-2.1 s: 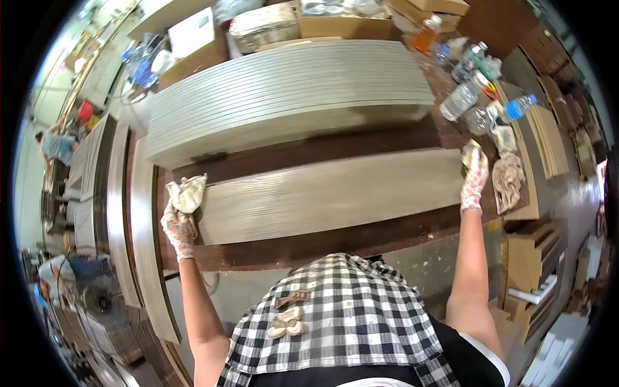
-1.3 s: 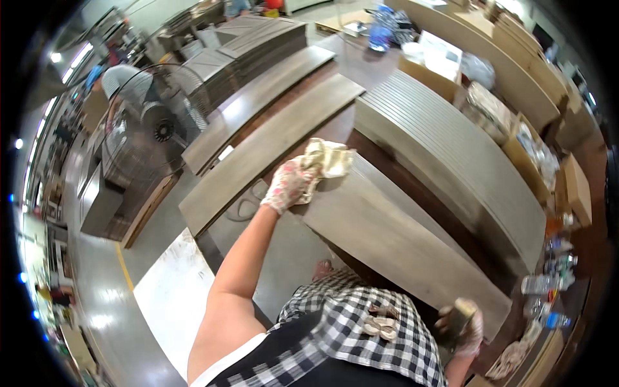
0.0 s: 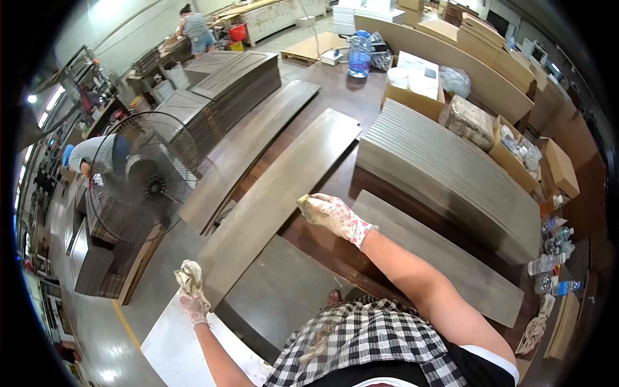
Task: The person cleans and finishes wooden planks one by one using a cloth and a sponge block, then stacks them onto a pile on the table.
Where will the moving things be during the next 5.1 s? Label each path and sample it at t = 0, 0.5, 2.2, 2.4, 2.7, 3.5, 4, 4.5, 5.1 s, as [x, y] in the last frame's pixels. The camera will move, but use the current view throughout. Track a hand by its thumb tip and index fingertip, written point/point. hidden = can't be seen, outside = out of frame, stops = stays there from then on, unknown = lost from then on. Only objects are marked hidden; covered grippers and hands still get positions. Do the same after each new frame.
crumpled cream cloth: [190, 277] [363, 207] [288, 196] [432, 269] [364, 201] [400, 264] [411, 273] [415, 272] [404, 231]
yellow-grey sponge block: [309, 207] [427, 224] [535, 308] [504, 281] [502, 284] [468, 233] [340, 210] [344, 203] [433, 225]
grey wooden plank: [445, 256] [445, 256] [445, 256] [445, 256] [454, 269] [409, 251] stops
left hand: [191, 288]/[187, 284] [343, 219]/[342, 194] [289, 226]/[281, 208] [401, 269]/[419, 255] [344, 210]/[346, 196] [375, 268]/[379, 248] [397, 285]/[406, 260] [401, 288]/[405, 264] [388, 243]/[394, 215]
right hand: [314, 199]/[304, 198] [428, 227]/[433, 217] [538, 303]/[537, 297] [510, 284]/[513, 278] [503, 283]/[506, 277] [468, 239]/[476, 221] [338, 217]/[338, 196] [339, 213]/[339, 193] [435, 227]/[438, 209]

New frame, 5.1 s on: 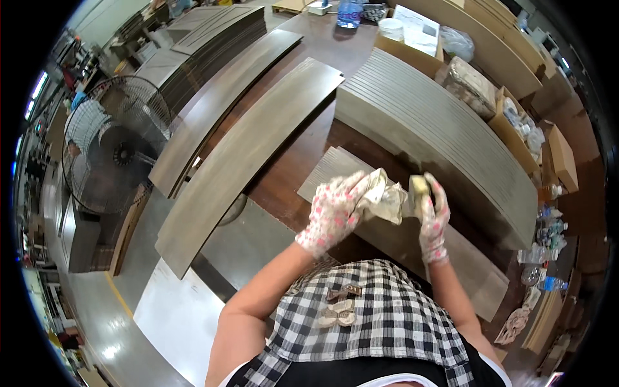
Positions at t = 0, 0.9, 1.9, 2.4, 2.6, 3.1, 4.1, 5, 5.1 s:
crumpled cream cloth: [383, 197] [283, 166] [169, 267] [159, 266] [159, 246] [165, 234] [327, 137] [336, 149] [332, 147]
yellow-grey sponge block: [418, 193] [436, 285] [357, 225] [278, 170] [301, 161] [267, 142] [454, 240] [513, 276] [514, 276]
grey wooden plank: [411, 229] [428, 256] [321, 175] [233, 165] [242, 157] [243, 152] [246, 146] stops
grey wooden plank: hidden hidden [431, 226] [431, 226] [431, 226] [431, 226] [412, 229] [420, 244] [423, 246]
left hand: [364, 209]/[372, 178] [279, 179]/[274, 164] [180, 280]/[179, 268] [161, 273]/[162, 276] [161, 263]/[156, 261] [170, 245]/[166, 241] [318, 148]/[319, 131] [320, 157]/[326, 142] [320, 151]/[320, 136]
right hand: [420, 196]/[424, 176] [443, 291]/[437, 269] [367, 220]/[352, 209] [277, 163]/[279, 169] [295, 152]/[292, 158] [266, 131]/[265, 139] [461, 243]/[464, 236] [519, 277]/[518, 274] [522, 278]/[520, 274]

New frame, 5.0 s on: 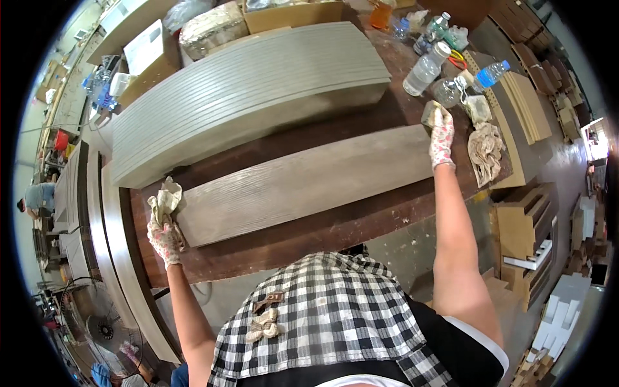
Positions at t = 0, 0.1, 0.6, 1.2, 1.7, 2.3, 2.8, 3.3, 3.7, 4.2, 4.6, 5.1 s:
crumpled cream cloth: [166, 201] [162, 204] [150, 251] [258, 226] [264, 251] [260, 255] [309, 232] [350, 200] [426, 158] [236, 187] [142, 260] [159, 284]
yellow-grey sponge block: [432, 114] [433, 113] [458, 141] [316, 154] [178, 207] [281, 163] [353, 142] [443, 128] [453, 174] [357, 177] [305, 200] [241, 232]
grey wooden plank: [305, 182] [307, 182] [295, 193] [290, 198] [290, 198] [290, 198] [290, 198] [290, 198] [290, 198] [290, 198] [274, 205] [240, 213]
left hand: [163, 219]/[157, 205] [157, 217]/[150, 208] [150, 258]/[145, 256] [247, 248]/[241, 227] [256, 269]/[249, 246] [250, 267]/[251, 251] [294, 246]/[298, 224] [334, 208]/[340, 183] [413, 162]/[418, 137] [224, 208]/[212, 186] [140, 268]/[142, 263] [158, 289]/[155, 283]
right hand: [439, 109]/[438, 106] [443, 108]/[440, 105] [469, 140]/[457, 129] [317, 155]/[314, 136] [180, 214]/[172, 196] [283, 172]/[282, 149] [352, 149]/[354, 129] [438, 128]/[447, 117] [458, 174]/[463, 162] [361, 182]/[360, 160] [310, 198]/[305, 179] [245, 244]/[233, 216]

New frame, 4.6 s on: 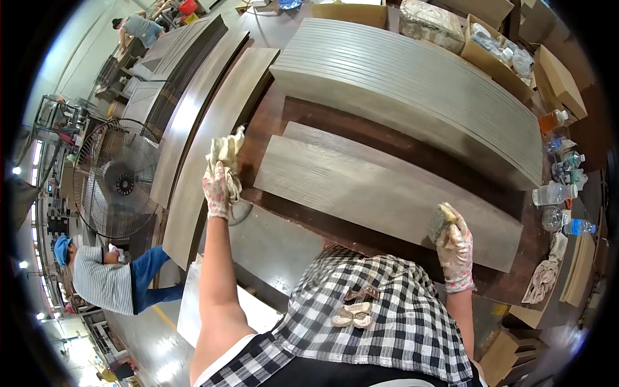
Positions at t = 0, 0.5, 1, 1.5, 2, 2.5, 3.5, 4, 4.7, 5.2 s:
crumpled cream cloth: [227, 155] [228, 188] [252, 217] [250, 213] [310, 193] [265, 157] [180, 283] [180, 259] [374, 167] [275, 123]
yellow-grey sponge block: [440, 223] [384, 210] [265, 185] [287, 199] [358, 209] [409, 257] [273, 189] [245, 161] [443, 195] [505, 224]
grey wooden plank: [387, 201] [375, 191] [375, 191] [375, 191] [375, 191] [406, 208] [239, 164] [211, 160] [215, 149] [215, 149]
grey wooden plank: hidden hidden hidden hidden hidden hidden [386, 195] [386, 195] [386, 195] [435, 204]
left hand: [221, 161]/[224, 156] [223, 191]/[223, 184] [242, 224]/[241, 217] [239, 220]/[239, 213] [285, 194]/[286, 178] [257, 165]/[260, 159] [187, 288]/[184, 282] [188, 271]/[187, 271] [350, 171]/[362, 150] [272, 140]/[267, 129]
right hand: [450, 225]/[447, 207] [381, 223]/[387, 193] [271, 198]/[262, 174] [294, 209]/[285, 184] [358, 215]/[372, 195] [419, 260]/[414, 246] [274, 181]/[268, 174] [244, 158]/[242, 154] [450, 194]/[452, 184] [509, 222]/[513, 216]

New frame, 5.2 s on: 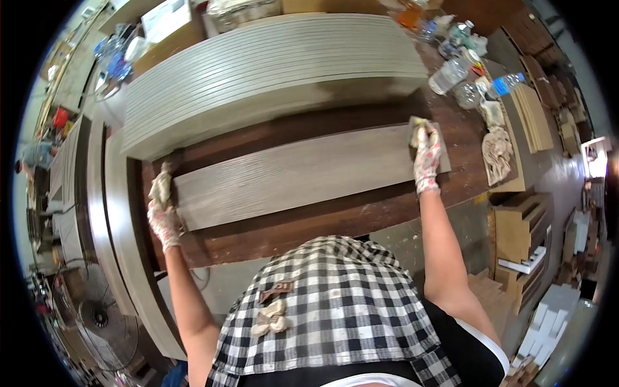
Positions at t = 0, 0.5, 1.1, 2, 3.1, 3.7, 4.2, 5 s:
crumpled cream cloth: [162, 188] [156, 206] [138, 239] [259, 244] [286, 239] [309, 178] [179, 205] [149, 295]
yellow-grey sponge block: [419, 133] [452, 125] [474, 141] [315, 152] [400, 134] [426, 144] [389, 214] [317, 184]
grey wooden plank: [309, 173] [322, 170] [307, 193] [306, 182] [306, 182] [306, 182] [305, 178] [218, 203]
left hand: [170, 203]/[160, 197] [158, 209]/[159, 208] [145, 239]/[134, 234] [256, 258]/[249, 245] [280, 252]/[276, 236] [294, 203]/[296, 173] [185, 222]/[171, 217] [170, 317]/[163, 312]
right hand: [421, 128]/[423, 120] [464, 121]/[457, 116] [480, 143]/[471, 126] [315, 160]/[309, 137] [394, 141]/[394, 122] [427, 144]/[429, 130] [399, 212]/[380, 198] [320, 189]/[303, 160]

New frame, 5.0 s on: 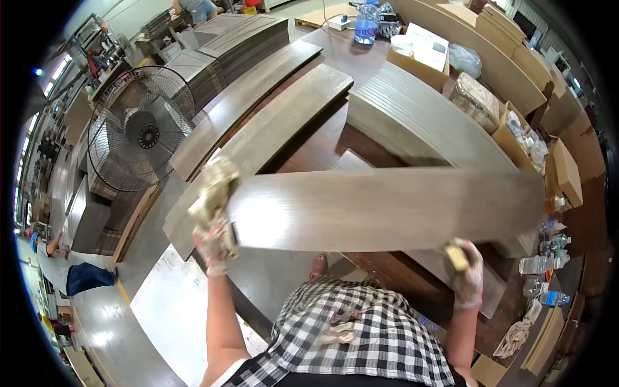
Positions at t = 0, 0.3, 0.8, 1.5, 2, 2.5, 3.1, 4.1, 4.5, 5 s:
crumpled cream cloth: [216, 190] [157, 260] [167, 241] [392, 214] [355, 167] [327, 148] [332, 157] [389, 207] [374, 262] [371, 263]
yellow-grey sponge block: [456, 260] [319, 177] [302, 163] [458, 261] [466, 262] [505, 299] [506, 293] [492, 272] [434, 229] [346, 166]
grey wooden plank: [382, 209] [282, 161] [254, 154] [268, 143] stops
grey wooden plank: [430, 259] [430, 259] [430, 259] [430, 259] [450, 257] [405, 259] [429, 256] [403, 248] stops
left hand: [211, 223]/[207, 212] [167, 272]/[164, 266] [171, 256]/[163, 255] [364, 213]/[374, 195] [342, 171]/[346, 158] [319, 156]/[314, 148] [320, 164]/[322, 155] [361, 219]/[365, 207] [361, 266]/[371, 254] [348, 269]/[354, 253]
right hand: [463, 264]/[454, 240] [326, 179]/[314, 171] [303, 156]/[298, 155] [468, 261]/[460, 248] [477, 266]/[478, 257] [509, 299]/[514, 297] [513, 292]/[514, 293] [501, 275]/[503, 264] [430, 233]/[438, 216] [344, 171]/[351, 155]

